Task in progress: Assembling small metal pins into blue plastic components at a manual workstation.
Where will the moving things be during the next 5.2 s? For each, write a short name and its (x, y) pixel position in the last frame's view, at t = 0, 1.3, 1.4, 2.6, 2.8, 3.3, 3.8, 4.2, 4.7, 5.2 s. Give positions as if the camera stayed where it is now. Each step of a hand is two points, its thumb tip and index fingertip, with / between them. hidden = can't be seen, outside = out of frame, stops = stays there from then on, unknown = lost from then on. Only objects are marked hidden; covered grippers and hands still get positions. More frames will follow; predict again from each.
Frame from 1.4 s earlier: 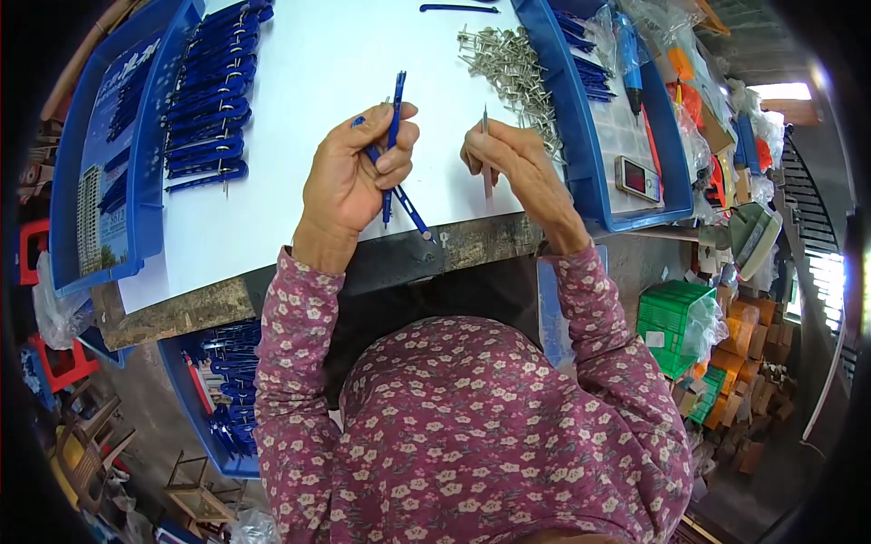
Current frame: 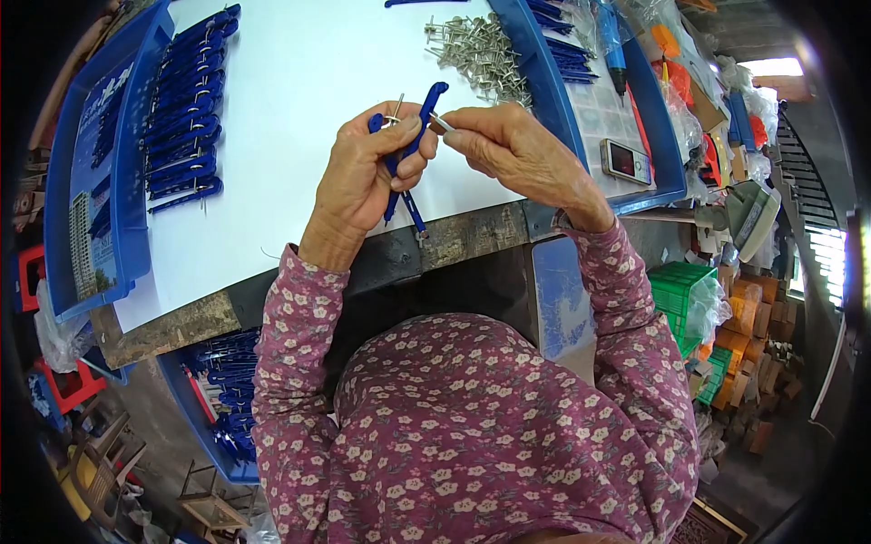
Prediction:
blue plastic leg with metal pin: (399, 180) (394, 189) (395, 190) (396, 220) (396, 226) (391, 222) (382, 153) (382, 135) (393, 189) (385, 185)
blue slotted plastic leg: (410, 147) (394, 152) (396, 153) (408, 177) (411, 186) (409, 189) (418, 134) (416, 101) (401, 149) (385, 141)
thin flat metal tool: (452, 131) (441, 127) (435, 127) (452, 138) (456, 146) (459, 146) (443, 128) (434, 112) (435, 123) (432, 130)
left hand: (411, 117)/(424, 118) (390, 120)/(417, 111) (391, 122)/(419, 114) (416, 148)/(442, 149) (420, 157)/(448, 160) (424, 160)/(447, 166) (421, 133)/(427, 132) (419, 115)/(422, 109) (401, 114)/(411, 110) (376, 108)/(394, 97)
right hand: (447, 137)/(446, 139) (439, 140)/(437, 124) (440, 141)/(436, 120) (487, 135)/(486, 126) (495, 147)/(494, 135) (498, 147)/(484, 133) (461, 139)/(466, 133) (442, 129)/(453, 134) (438, 136)/(445, 144) (435, 147)/(438, 133)

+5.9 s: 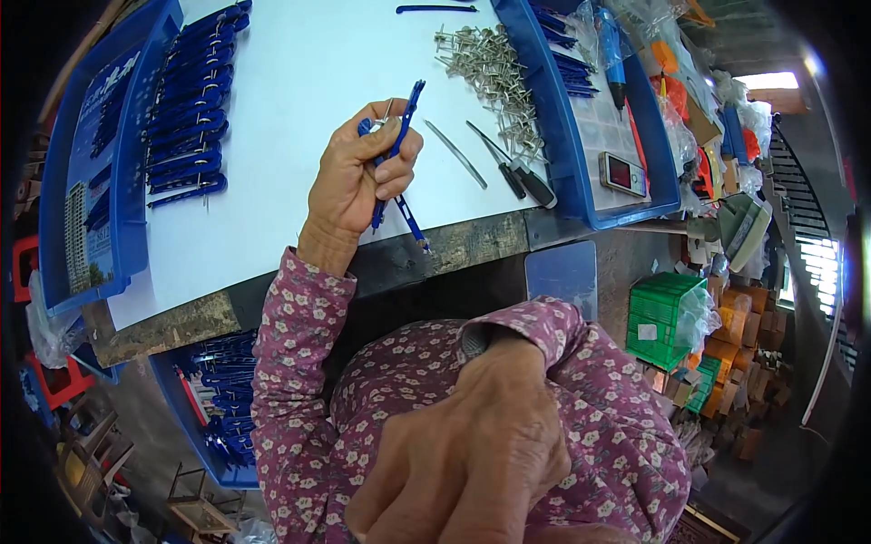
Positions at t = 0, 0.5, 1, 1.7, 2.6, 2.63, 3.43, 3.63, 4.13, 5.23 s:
blue plastic leg with metal pin: (397, 194) (396, 207) (422, 215) (441, 137) (442, 154) (442, 154) (434, 162) (432, 163) (427, 165) (411, 167)
blue slotted plastic leg: (393, 152) (402, 166) (441, 179) (507, 166) (488, 176) (488, 176) (481, 183) (480, 185) (478, 186) (468, 204)
left hand: (388, 116)/(405, 108) (397, 128)/(420, 109) (442, 146)/(456, 126) (495, 141)/(493, 133) (479, 153)/(484, 148) (479, 153)/(484, 148) (466, 160)/(473, 161) (464, 163)/(471, 163) (466, 167)/(475, 167) (448, 175)/(459, 173)
right hand: outside (463, 240)/(441, 228) (467, 149)/(446, 138) (530, 132)/(505, 134) (503, 142)/(481, 133) (503, 142)/(481, 134) (488, 154)/(481, 149) (486, 159)/(481, 152) (487, 163)/(483, 152) (475, 168)/(466, 163)

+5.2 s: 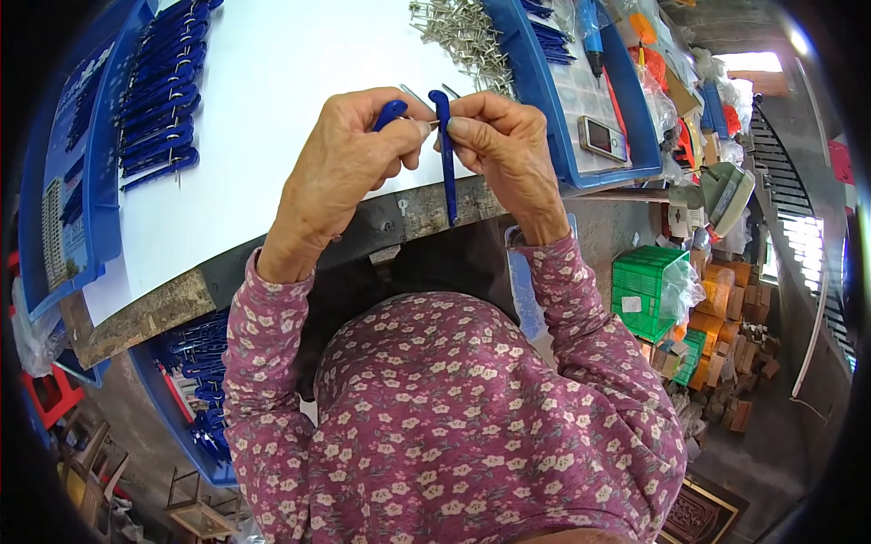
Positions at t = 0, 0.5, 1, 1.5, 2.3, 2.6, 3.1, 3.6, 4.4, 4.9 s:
blue plastic leg with metal pin: (386, 118) (369, 188) (375, 165) (379, 163) (400, 114) (406, 117) (418, 120) (397, 126) (385, 182) (388, 71)
blue slotted plastic leg: (446, 156) (453, 152) (450, 125) (450, 125) (453, 136) (453, 141) (453, 144) (441, 142) (456, 132) (463, 88)
left hand: (426, 123)/(436, 123) (421, 114)/(435, 116) (410, 84)/(414, 88) (419, 87)/(421, 94) (442, 110)/(440, 117) (447, 112)/(441, 120) (449, 115)/(440, 119) (436, 112)/(437, 122) (421, 108)/(422, 115) (431, 63)/(427, 73)
right hand: (453, 120)/(443, 116) (455, 122)/(449, 113) (443, 94)/(435, 80) (449, 95)/(436, 85) (465, 109)/(435, 96) (464, 110)/(434, 100) (464, 116)/(433, 100) (456, 113)/(436, 102) (447, 116)/(443, 102) (450, 56)/(443, 55)

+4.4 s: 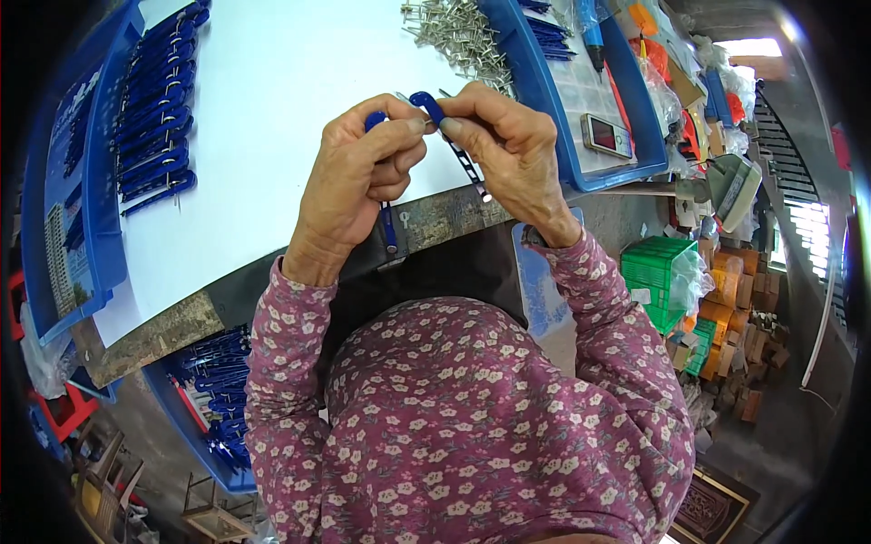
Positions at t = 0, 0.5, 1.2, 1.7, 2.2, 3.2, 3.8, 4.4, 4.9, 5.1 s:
blue plastic leg with metal pin: (384, 201) (379, 86) (338, 61) (355, 139) (373, 153) stops
blue slotted plastic leg: (455, 144) (460, 98) (441, 76) (440, 83) (450, 106) (458, 104) (462, 103) (461, 106) (452, 107) (450, 107)
left hand: (416, 122)/(418, 129) (424, 75)/(420, 85) (391, 42)/(393, 54) (388, 56)/(395, 61) (402, 69)/(411, 77) (416, 81)/(420, 88) (420, 78)/(431, 79) (424, 81)/(425, 88) stops
right hand: (445, 128)/(440, 113) (444, 66)/(437, 64) (416, 41)/(403, 30) (437, 63)/(398, 38) (466, 90)/(423, 38) (446, 85)/(425, 71) (466, 73)/(432, 62) (466, 78)/(425, 70) (455, 77)/(422, 70) (453, 80)/(422, 71)

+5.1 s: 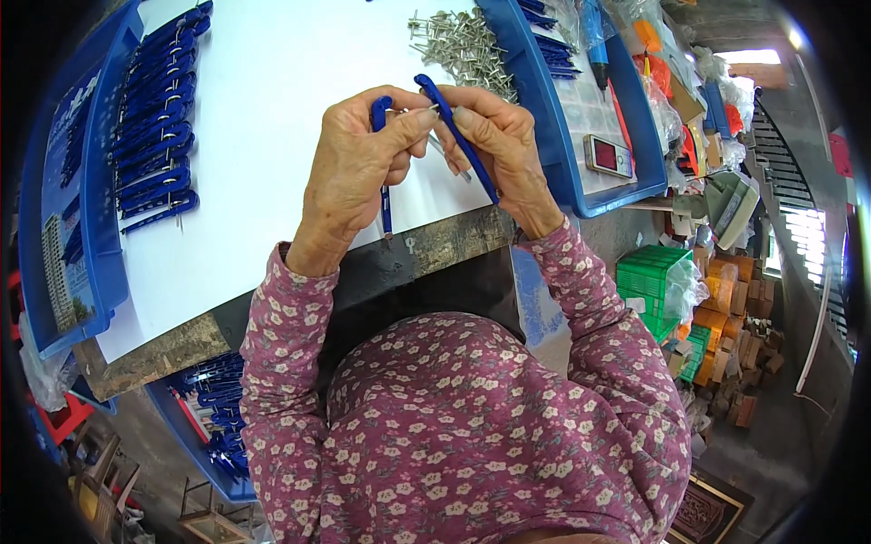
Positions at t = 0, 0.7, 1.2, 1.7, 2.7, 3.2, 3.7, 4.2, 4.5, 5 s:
blue plastic leg with metal pin: (384, 185) (389, 188) (391, 190) (389, 185) (394, 192) (400, 193) (438, 127) (349, 153) (435, 138) (395, 116)
blue slotted plastic leg: (460, 137) (459, 138) (461, 142) (461, 150) (449, 159) (473, 179) (495, 69) (458, 104) (459, 96) (457, 121)
left hand: (431, 112)/(432, 113) (428, 112)/(433, 117) (433, 115)/(437, 121) (444, 119)/(449, 120) (433, 118)/(439, 118) (450, 122)/(452, 130) (470, 126)/(461, 135) (468, 143)/(469, 133) (459, 132)/(456, 132) (438, 110)/(430, 117)
right hand: (464, 110)/(432, 97) (455, 120)/(441, 92) (454, 127)/(448, 98) (457, 129)/(451, 100) (466, 135)/(461, 99) (491, 137)/(469, 111) (488, 117)/(485, 126) (477, 111)/(481, 136) (478, 100)/(459, 103) (461, 124)/(445, 104)

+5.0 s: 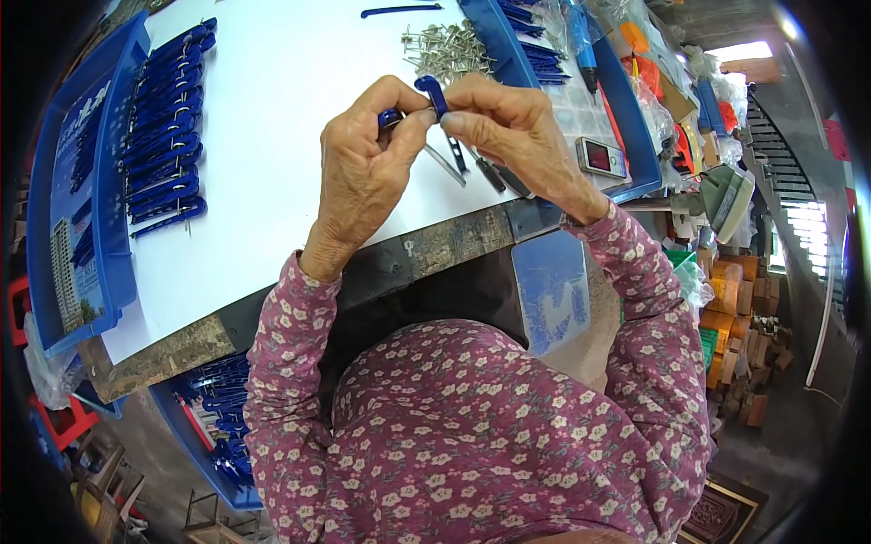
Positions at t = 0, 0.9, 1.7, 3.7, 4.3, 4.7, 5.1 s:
blue plastic leg with metal pin: (388, 122) (422, 130) (342, 106) (360, 172) (444, 159) (438, 179) (444, 190)
blue slotted plastic leg: (446, 125) (453, 72) (418, 132) (401, 153) (409, 168) (415, 181) (375, 169)
left hand: (428, 115)/(421, 122) (445, 129)/(439, 130) (384, 98)/(377, 108) (353, 120)/(353, 114) (436, 147)/(443, 105) (445, 160)/(447, 121) (382, 194)/(386, 145)
right hand: (449, 128)/(434, 110) (452, 90)/(452, 107) (433, 108)/(422, 188) (381, 154)/(407, 166) (456, 123)/(425, 145) (449, 133)/(418, 148) (448, 154)/(430, 169)

